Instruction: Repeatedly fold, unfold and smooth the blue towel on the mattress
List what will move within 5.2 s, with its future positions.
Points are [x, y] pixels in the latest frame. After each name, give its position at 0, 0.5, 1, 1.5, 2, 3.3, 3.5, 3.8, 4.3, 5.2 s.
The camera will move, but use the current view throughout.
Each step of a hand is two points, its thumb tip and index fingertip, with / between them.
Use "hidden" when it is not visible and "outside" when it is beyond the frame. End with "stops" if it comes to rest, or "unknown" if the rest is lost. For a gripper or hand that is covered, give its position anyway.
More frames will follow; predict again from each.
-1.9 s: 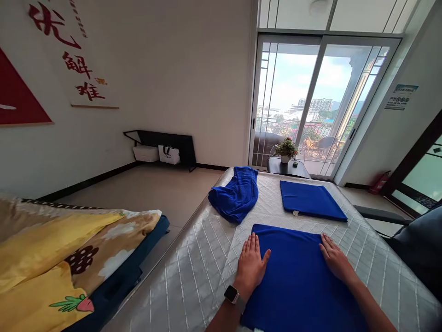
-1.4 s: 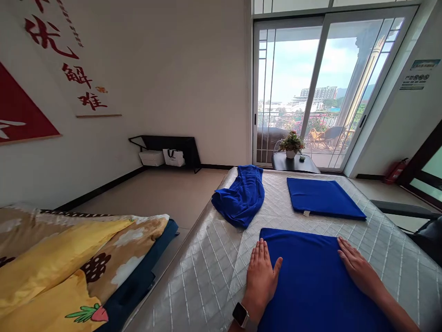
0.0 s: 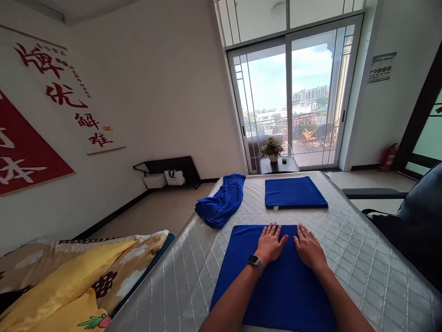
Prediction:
left hand: [286, 237]/[280, 225] [242, 233]/[239, 224] [240, 232]/[238, 225] [234, 233]/[237, 227] [235, 232]/[239, 227] [248, 237]/[246, 227] [246, 238]/[243, 227] [246, 238]/[243, 227] [245, 238]/[242, 226] [297, 239]/[293, 226]

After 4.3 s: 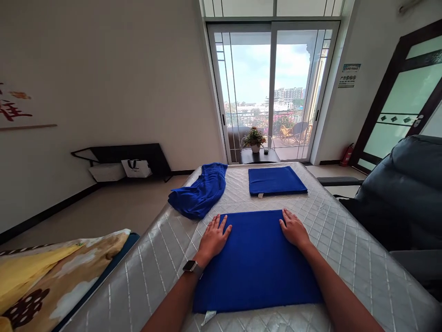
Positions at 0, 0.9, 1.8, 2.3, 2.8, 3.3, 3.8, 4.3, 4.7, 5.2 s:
left hand: [230, 227]/[226, 216] [284, 222]/[278, 212] [232, 225]/[227, 215] [231, 226]/[224, 215] [230, 225]/[222, 215] [276, 226]/[269, 215] [282, 228]/[277, 217] [232, 234]/[227, 223] [227, 236]/[219, 224] [227, 236]/[218, 224]

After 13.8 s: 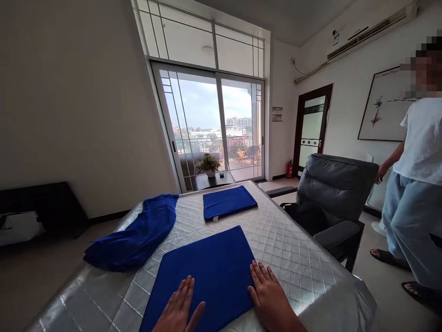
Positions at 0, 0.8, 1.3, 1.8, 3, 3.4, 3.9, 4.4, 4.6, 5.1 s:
left hand: [198, 313]/[202, 284] [180, 327]/[177, 302] unknown
right hand: [248, 286]/[249, 266] [249, 288]/[249, 268] [248, 290]/[247, 271] [236, 266]/[238, 251] [240, 266]/[242, 252] [233, 242]/[236, 231] [233, 239]/[236, 229] [235, 239]/[236, 228] [234, 239]/[236, 229] [234, 243]/[236, 231]

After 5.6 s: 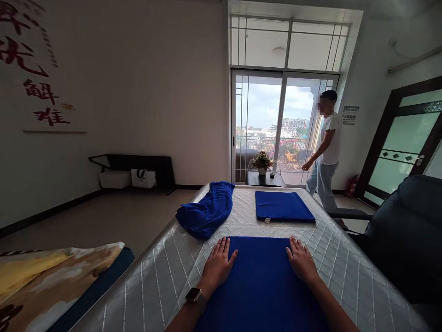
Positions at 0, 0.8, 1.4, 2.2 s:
left hand: [236, 252]/[230, 239] [299, 250]/[293, 239] [240, 249]/[232, 240] [233, 251]/[224, 240]
right hand: [288, 251]/[290, 239] [295, 255]/[291, 240] [293, 255]/[292, 243] [294, 268]/[291, 255]

